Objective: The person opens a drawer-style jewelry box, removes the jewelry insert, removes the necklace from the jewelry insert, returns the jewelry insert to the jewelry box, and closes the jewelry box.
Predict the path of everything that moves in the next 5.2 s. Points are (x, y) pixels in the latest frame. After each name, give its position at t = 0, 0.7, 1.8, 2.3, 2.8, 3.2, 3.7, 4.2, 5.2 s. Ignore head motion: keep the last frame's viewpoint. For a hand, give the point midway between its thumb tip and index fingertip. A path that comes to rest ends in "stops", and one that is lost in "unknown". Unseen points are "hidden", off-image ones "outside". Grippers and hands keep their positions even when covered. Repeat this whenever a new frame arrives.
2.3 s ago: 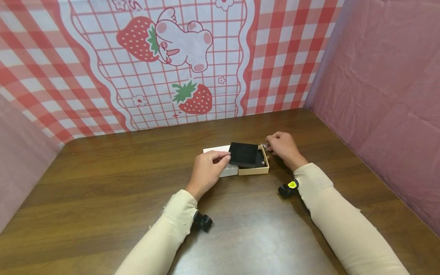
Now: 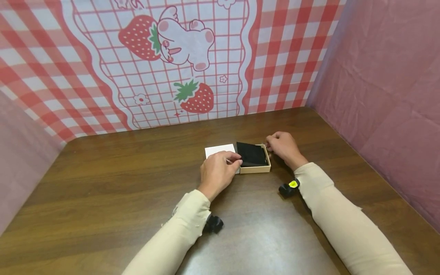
left hand: (245, 158) (247, 161) (248, 165) (250, 166) (249, 168) (249, 167) (243, 159) (234, 156) (221, 156)

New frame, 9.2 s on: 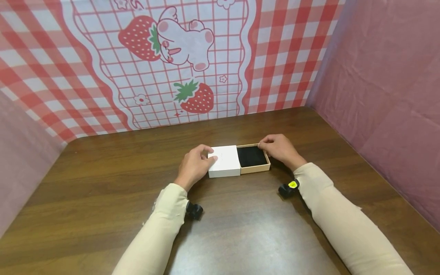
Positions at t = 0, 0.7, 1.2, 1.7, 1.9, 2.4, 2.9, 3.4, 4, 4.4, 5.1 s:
right hand: (263, 146) (262, 147) (262, 146) (261, 147) (261, 146) (260, 147) (258, 148) (258, 147) (257, 148) stops

